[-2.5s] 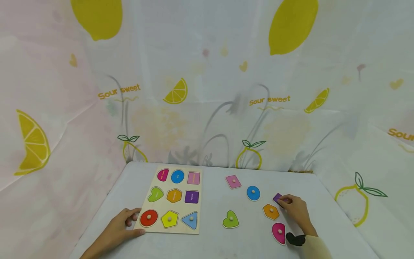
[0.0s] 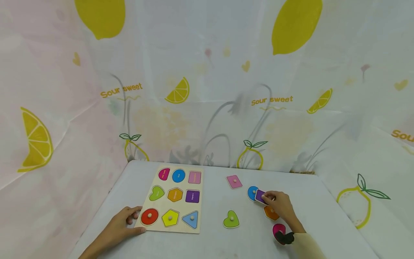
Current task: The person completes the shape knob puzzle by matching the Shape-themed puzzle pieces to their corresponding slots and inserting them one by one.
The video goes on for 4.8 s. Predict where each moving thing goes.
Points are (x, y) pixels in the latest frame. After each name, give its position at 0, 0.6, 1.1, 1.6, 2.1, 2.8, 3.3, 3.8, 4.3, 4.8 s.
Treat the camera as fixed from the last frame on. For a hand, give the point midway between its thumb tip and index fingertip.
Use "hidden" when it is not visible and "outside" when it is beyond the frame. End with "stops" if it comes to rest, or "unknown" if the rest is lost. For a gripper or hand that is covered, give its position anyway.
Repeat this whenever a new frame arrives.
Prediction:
purple square puzzle piece: (263, 197) (253, 196) (246, 196) (240, 195) (233, 194) (220, 194) (210, 194) (204, 195) (196, 196) (192, 196)
right hand: (260, 199) (250, 198) (244, 197) (237, 197) (229, 196) (216, 196) (207, 196) (199, 196) (193, 198) (188, 198)

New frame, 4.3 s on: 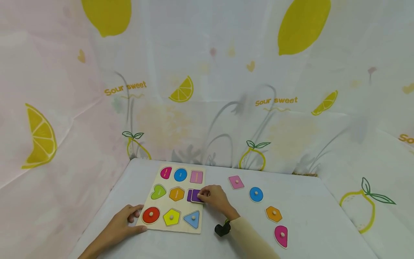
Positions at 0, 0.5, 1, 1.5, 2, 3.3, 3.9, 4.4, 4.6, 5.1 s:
orange hexagon puzzle piece: (274, 214) (274, 214) (274, 214) (274, 214) (274, 214) (274, 214) (274, 214) (272, 212) (269, 211) (262, 210)
right hand: (194, 197) (190, 198) (190, 196) (193, 197) (220, 200) (269, 215) (272, 214) (270, 211) (267, 211) (259, 210)

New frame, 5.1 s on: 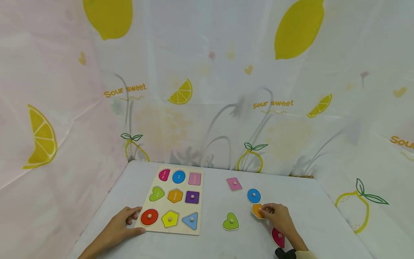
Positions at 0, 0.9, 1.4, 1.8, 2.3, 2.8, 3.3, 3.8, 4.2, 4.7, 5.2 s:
orange hexagon puzzle piece: (259, 211) (249, 207) (243, 206) (237, 203) (227, 202) (218, 198) (208, 197) (199, 195) (191, 196) (181, 195) (176, 195)
right hand: (257, 211) (247, 207) (240, 206) (234, 204) (225, 202) (215, 199) (205, 197) (196, 196) (188, 196) (178, 195) (173, 195)

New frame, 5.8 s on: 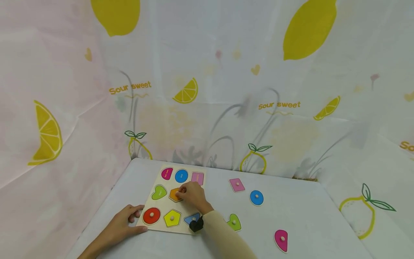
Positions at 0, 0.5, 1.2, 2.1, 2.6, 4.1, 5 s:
green heart puzzle piece: (234, 222) (234, 222) (234, 222) (234, 222) (235, 223) (233, 220) (224, 211)
right hand: (173, 194) (174, 195) (188, 196) (228, 218) (232, 225) (229, 220) (219, 210)

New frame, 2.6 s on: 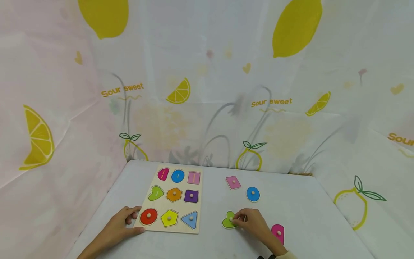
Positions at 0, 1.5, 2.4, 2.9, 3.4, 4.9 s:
green heart puzzle piece: (230, 220) (228, 217) (219, 208) (210, 204) (203, 200) (183, 195)
right hand: (229, 223) (226, 218) (215, 208) (207, 204) (200, 201) (180, 195)

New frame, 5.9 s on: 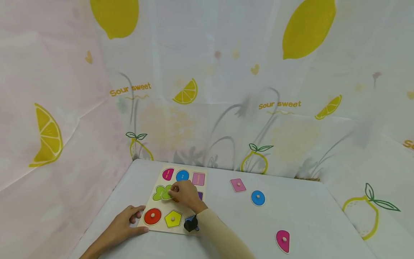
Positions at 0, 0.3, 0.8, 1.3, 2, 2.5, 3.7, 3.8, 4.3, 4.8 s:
green heart puzzle piece: (169, 193) (165, 192) (161, 193) stops
right hand: (165, 193) (162, 192) (157, 193) (156, 193) (165, 191) (191, 187) (236, 187) stops

